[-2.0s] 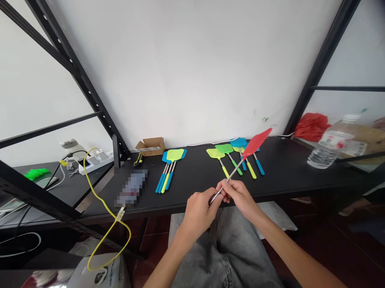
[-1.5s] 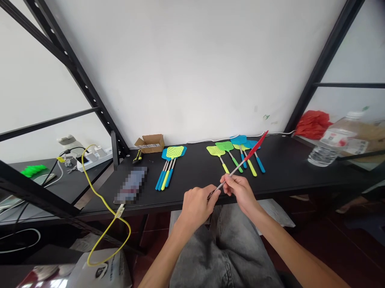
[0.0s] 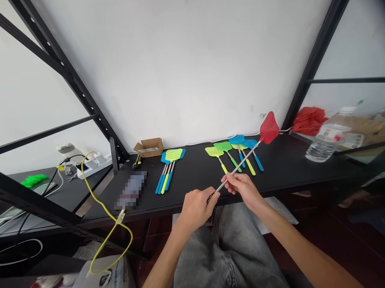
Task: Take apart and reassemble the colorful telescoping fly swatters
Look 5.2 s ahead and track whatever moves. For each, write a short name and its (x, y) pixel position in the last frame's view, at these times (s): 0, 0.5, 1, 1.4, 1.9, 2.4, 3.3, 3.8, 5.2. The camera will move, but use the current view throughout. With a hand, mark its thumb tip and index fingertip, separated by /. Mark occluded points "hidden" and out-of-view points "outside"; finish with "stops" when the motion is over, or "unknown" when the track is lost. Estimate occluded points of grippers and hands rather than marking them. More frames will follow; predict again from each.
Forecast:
red telescoping fly swatter: (241, 163) (240, 170) (233, 172) (227, 168) (206, 166) (200, 174) (191, 174) (197, 172) (211, 169)
left hand: (217, 193)/(212, 204) (210, 194)/(205, 204) (195, 191)/(188, 202) (175, 184)/(175, 186) (205, 184)/(208, 184) (163, 170)/(165, 187) (152, 172)/(152, 189) (162, 173)/(156, 191) (140, 173)/(139, 189)
right hand: (229, 172)/(223, 182) (245, 160)/(242, 166) (259, 155)/(256, 160) (264, 153)/(260, 158) (265, 153)/(259, 158) (262, 155)/(257, 160) (264, 155)/(253, 156) (270, 152)/(261, 155) (301, 148)/(285, 153)

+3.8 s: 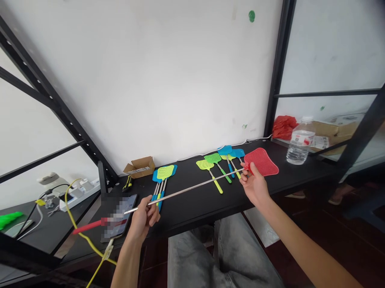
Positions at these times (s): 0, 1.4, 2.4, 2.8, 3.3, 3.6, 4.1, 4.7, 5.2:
red telescoping fly swatter: (186, 190) (200, 185) (204, 186) (212, 183) (213, 186) (220, 180) (224, 180) (224, 181) (232, 180)
left hand: (152, 195)/(147, 215) (129, 198)/(128, 216) (149, 195)/(149, 215) (147, 198)/(145, 215) (162, 197)/(161, 215) (157, 195)/(157, 215) (159, 197)/(159, 215) (175, 194)/(175, 216) (184, 196)/(184, 218)
right hand: (251, 163)/(245, 165) (277, 155)/(265, 161) (259, 162)/(249, 167) (267, 162)/(254, 167) (250, 170)/(237, 176) (255, 164)/(243, 169) (260, 165)/(247, 171) (245, 169)/(233, 175) (250, 169)/(239, 175)

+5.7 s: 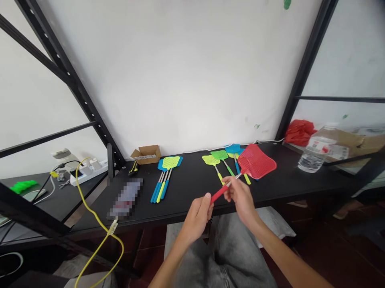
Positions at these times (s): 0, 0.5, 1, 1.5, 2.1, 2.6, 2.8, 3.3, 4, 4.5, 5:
red telescoping fly swatter: (239, 174) (202, 174) (204, 177) (201, 176) (205, 175) stops
yellow-green telescoping fly swatter: (165, 177) (165, 177) (165, 177) (165, 177) (165, 177) (165, 177) (165, 177) (165, 177) (167, 178) (170, 170) (225, 187)
left hand: (209, 194)/(208, 214) (203, 193)/(206, 206) (208, 192)/(213, 204) (210, 194)/(216, 200) (211, 200)/(211, 189) (187, 189)/(185, 182) (173, 190)/(168, 183) (171, 192)/(169, 188) (163, 191)/(161, 183) (164, 187)/(165, 184) (219, 201)/(220, 209)
right hand: (232, 177)/(223, 182) (209, 196)/(202, 194) (209, 194)/(205, 188) (214, 195)/(208, 190) (215, 200)/(207, 191) (214, 199)/(207, 193) (214, 199)/(207, 194) (214, 199)/(208, 195) (214, 198)/(208, 194) (214, 194)/(210, 190) (226, 181)/(217, 182)

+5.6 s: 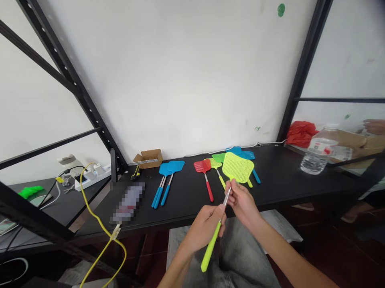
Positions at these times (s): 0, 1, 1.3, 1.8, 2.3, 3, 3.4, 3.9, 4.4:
yellow-green telescoping fly swatter: (226, 200) (222, 193) (223, 194) (231, 186) (238, 185) (237, 182) (231, 187) (239, 179) (245, 176)
left hand: (224, 205)/(224, 228) (212, 205)/(213, 214) (211, 205)/(209, 214) (206, 204)/(206, 211) (201, 205)/(198, 213) (190, 201)/(189, 203) (202, 205)/(203, 207) (199, 203)/(198, 208) (190, 200)/(189, 205)
right hand: (232, 180)/(228, 189) (218, 191)/(213, 201) (225, 186)/(220, 194) (249, 169)/(246, 176) (270, 164)/(267, 170) (265, 165)/(260, 169) (223, 186)/(218, 193) (243, 172)/(240, 178) (253, 169)/(250, 173)

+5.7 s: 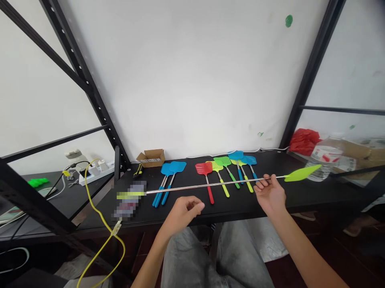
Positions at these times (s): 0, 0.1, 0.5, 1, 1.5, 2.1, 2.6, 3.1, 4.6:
yellow-green telescoping fly swatter: (220, 184) (216, 185) (207, 184) (203, 183) (210, 184) (185, 198) (202, 190) (200, 195) (227, 187)
left hand: (202, 203)/(203, 209) (195, 194)/(198, 201) (179, 185)/(182, 193) (161, 182)/(164, 185) (142, 183)/(147, 189) (188, 189)/(192, 204) (168, 187)/(166, 203) (186, 190)/(185, 208) (180, 190)/(177, 209)
right hand: (272, 171)/(267, 178) (270, 172)/(266, 178) (266, 174)/(262, 177) (273, 174)/(267, 175) (290, 175)/(278, 175) (263, 175)/(253, 179) (283, 174)/(271, 176) (263, 176)/(250, 181) (268, 173)/(258, 178)

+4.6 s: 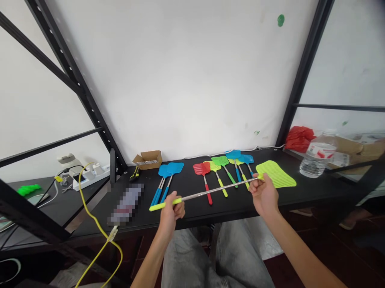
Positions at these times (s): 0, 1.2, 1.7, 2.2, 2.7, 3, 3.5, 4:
yellow-green telescoping fly swatter: (225, 187) (234, 189) (227, 189) (225, 181) (218, 177) (199, 181) (196, 184) (200, 182)
blue telescoping fly swatter: (170, 182) (170, 182) (170, 182) (170, 182) (170, 182) (170, 182) (170, 186) (176, 176)
left hand: (177, 192)/(174, 211) (187, 196)/(182, 213) (193, 196)/(188, 215) (212, 207)/(213, 222) (179, 197)/(180, 195) (174, 199)/(175, 195) (172, 199)/(174, 194) (174, 194)/(176, 186)
right hand: (265, 172)/(256, 177) (257, 178)/(244, 183) (234, 183)/(225, 188) (213, 195)/(210, 197) (223, 189)/(219, 185) (203, 189)/(201, 182) (196, 202)/(197, 190) (215, 200)/(211, 197)

